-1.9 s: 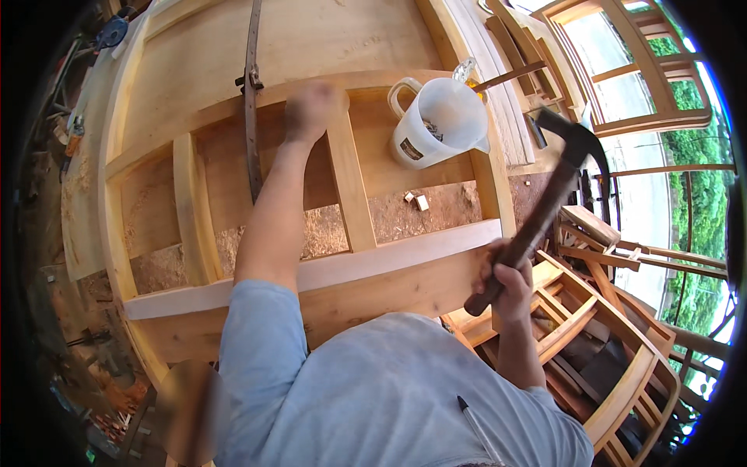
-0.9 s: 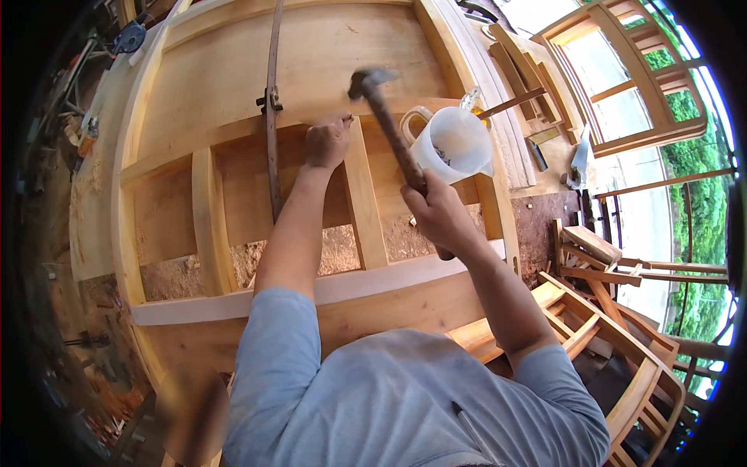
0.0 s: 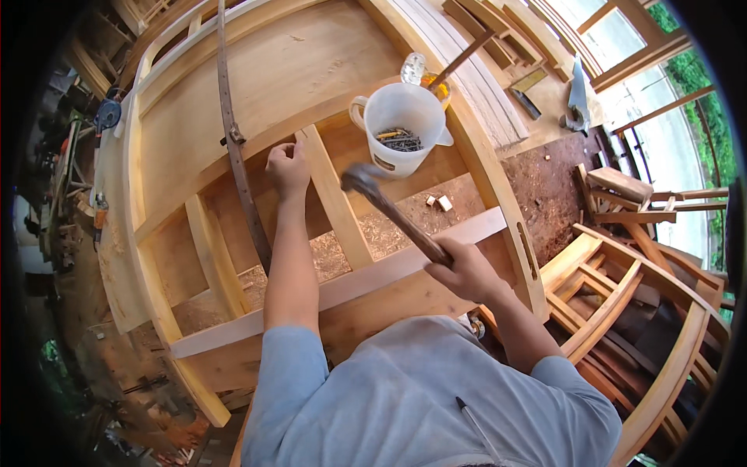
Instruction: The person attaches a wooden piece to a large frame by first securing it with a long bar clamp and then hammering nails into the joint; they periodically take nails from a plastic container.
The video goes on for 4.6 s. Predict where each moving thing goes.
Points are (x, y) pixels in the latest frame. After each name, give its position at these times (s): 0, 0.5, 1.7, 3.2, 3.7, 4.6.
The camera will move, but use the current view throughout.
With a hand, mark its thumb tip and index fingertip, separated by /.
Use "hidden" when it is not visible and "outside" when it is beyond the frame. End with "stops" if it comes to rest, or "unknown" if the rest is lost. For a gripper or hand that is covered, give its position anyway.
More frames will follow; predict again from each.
claw hammer with wooden handle: (399, 219) (487, 228) (488, 221) (375, 175) (367, 191) (369, 174)
translucent plastic jug of nails: (403, 128) (396, 129) (316, 51) stops
left hand: (296, 141)/(294, 146) (360, 137)/(357, 140) (300, 137)/(266, 148) (327, 170)/(305, 172) (327, 167)/(306, 172) (324, 161)/(305, 169)
right hand: (429, 266)/(436, 255) (508, 275)/(504, 257) (508, 266)/(501, 244) (369, 186)/(368, 193) (367, 207)/(366, 212) (364, 177)/(360, 187)

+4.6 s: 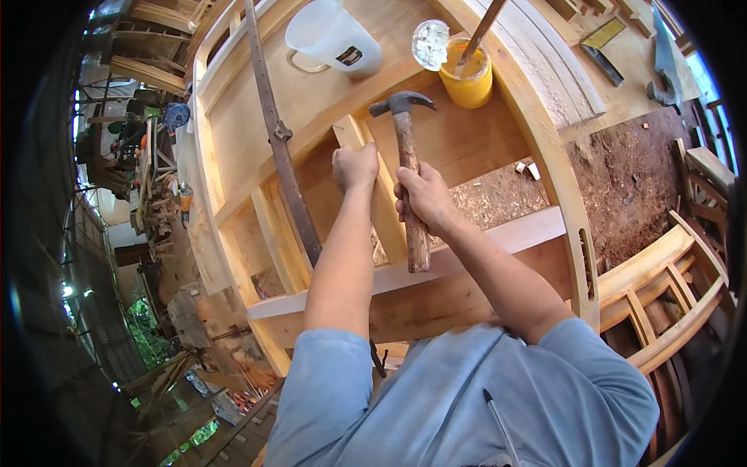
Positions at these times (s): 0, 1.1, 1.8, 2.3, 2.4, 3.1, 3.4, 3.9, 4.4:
claw hammer with wooden handle: (409, 163) (427, 198) (360, 134) (361, 136) (307, 108) (348, 99) (358, 85) (444, 204) (460, 279)
left hand: (372, 146)/(356, 154) (377, 140)/(358, 151) (392, 151)/(384, 159) (396, 152)/(379, 162) (394, 154)/(381, 158) (396, 151)/(381, 159) (397, 148)/(383, 158) (388, 142)/(376, 155) (386, 257)/(380, 252)
right hand: (402, 169)/(402, 177) (430, 217)/(428, 222) (378, 170)/(394, 167) (375, 159)/(393, 166) (332, 151)/(351, 153) (359, 178)/(368, 182) (388, 173)/(396, 173) (433, 247)/(443, 253) (435, 295)/(447, 283)

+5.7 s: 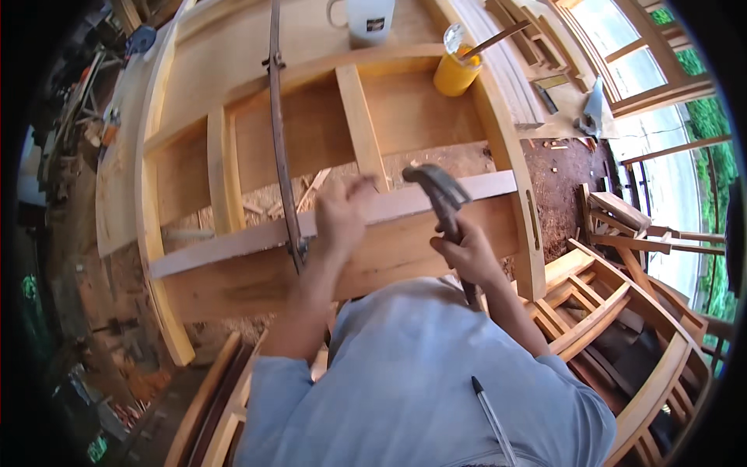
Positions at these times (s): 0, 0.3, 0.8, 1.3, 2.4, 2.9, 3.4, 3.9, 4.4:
claw hammer with wooden handle: (448, 224) (498, 171) (449, 203) (436, 206) (425, 205) (430, 202) (431, 215) (461, 210) (444, 219)
left hand: (375, 186)/(376, 184) (366, 165)/(371, 162) (371, 174)/(376, 172) (370, 174)/(374, 173) (371, 177)/(373, 176) (371, 178)/(376, 175) (370, 182)/(373, 178) (351, 169)/(339, 185) (380, 170)/(346, 164)
right hand: (430, 239)/(438, 237) (484, 220)/(471, 195) (443, 245)/(447, 238) (436, 245)/(446, 244) (436, 236)/(444, 238) (444, 246)/(447, 238) (440, 247)/(444, 240) (462, 235)/(468, 244) (454, 248)/(457, 243)

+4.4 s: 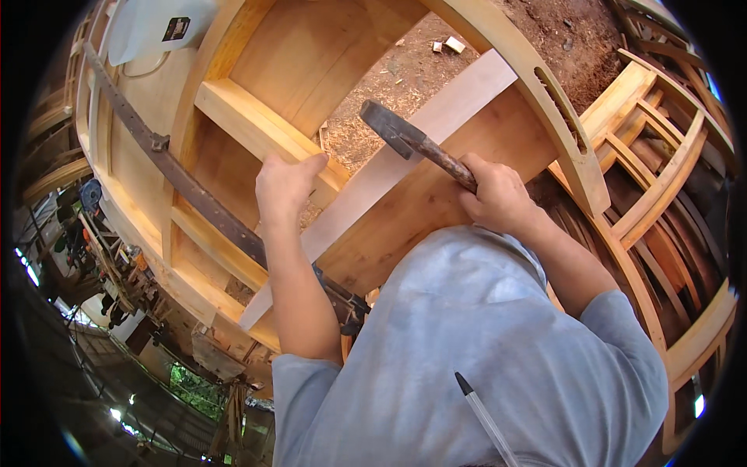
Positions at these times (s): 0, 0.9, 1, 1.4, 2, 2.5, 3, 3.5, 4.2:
claw hammer with wooden handle: (437, 154) (393, 222) (396, 237) (363, 226) outside outside outside (409, 172) (431, 157)
left hand: (323, 152)/(293, 164) (277, 106)/(252, 108) (281, 106)/(263, 109) (287, 97)/(276, 105) (289, 118)/(312, 115) (291, 119)/(311, 114) (290, 123)/(309, 117) (289, 122)/(314, 120) (253, 154)/(240, 147)
right hand: (464, 190)/(467, 177) (446, 261)/(442, 238) (446, 263)/(439, 241) (419, 298)/(407, 277) (448, 427)/(445, 388) (449, 432)/(445, 397) (403, 391)/(398, 357) (425, 199)/(444, 187) (449, 192)/(458, 184)

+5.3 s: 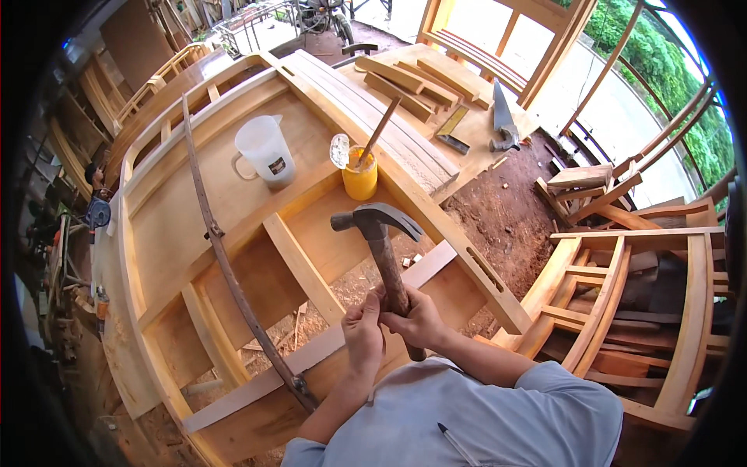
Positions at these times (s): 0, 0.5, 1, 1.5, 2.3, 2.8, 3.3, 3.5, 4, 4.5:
claw hammer with wooden handle: (389, 269) (406, 273) (415, 263) (400, 295) (332, 268) (324, 258) (333, 264) (310, 216) (309, 233) (326, 220)
small metal nail: hidden (390, 309) (285, 255) (293, 251) (294, 251) (296, 251) (296, 248) (292, 240) hidden hidden
left hand: (367, 294)/(382, 290) (376, 308)/(387, 301) (280, 256)/(280, 252) (288, 252)/(289, 249) (293, 253)/(291, 253) (295, 252)/(293, 249) (298, 251)/(295, 249) (324, 260)/(300, 263) (330, 273)/(308, 278) (331, 276)/(315, 280)
right hand: (379, 317)/(380, 298) (390, 319)/(394, 307) (414, 315)/(412, 300) (413, 332)/(416, 323) (348, 287)/(359, 281) (345, 284)/(357, 277) (349, 281)/(358, 277) (337, 251)/(346, 254) (335, 260)/(339, 257) (341, 244)/(349, 249)

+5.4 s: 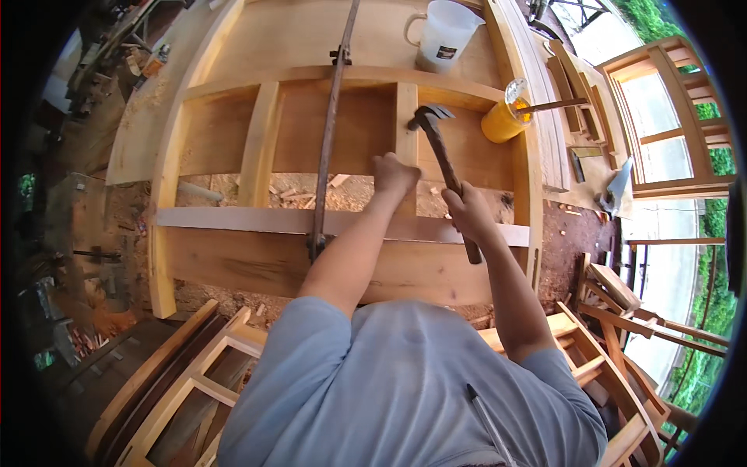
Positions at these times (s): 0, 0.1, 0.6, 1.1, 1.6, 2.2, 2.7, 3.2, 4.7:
claw hammer with wooden handle: (446, 169) (455, 187) (476, 274) (483, 271) (480, 272) (477, 276) (476, 273) (476, 272) (487, 279)
translucent plastic jug of nails: (446, 36) (446, 36) (446, 36) (449, 46) (414, 46) (421, 54) (419, 53) (419, 52) (474, 31)
left hand: (421, 171)/(396, 164) (418, 168)/(395, 161) (458, 53)/(448, 45) (456, 40)/(448, 34) (417, 44)/(412, 47) (427, 61)/(424, 59) (423, 63)/(420, 59) (420, 61)/(423, 56) (414, 124)/(416, 123)
right hand: (446, 194)/(453, 200) (452, 219)/(456, 225) (464, 293)/(467, 291) (471, 282)/(476, 284) (473, 280)/(475, 280) (469, 280)/(473, 279) (469, 279)/(470, 275) (470, 279)/(471, 274) (472, 276)/(479, 277)

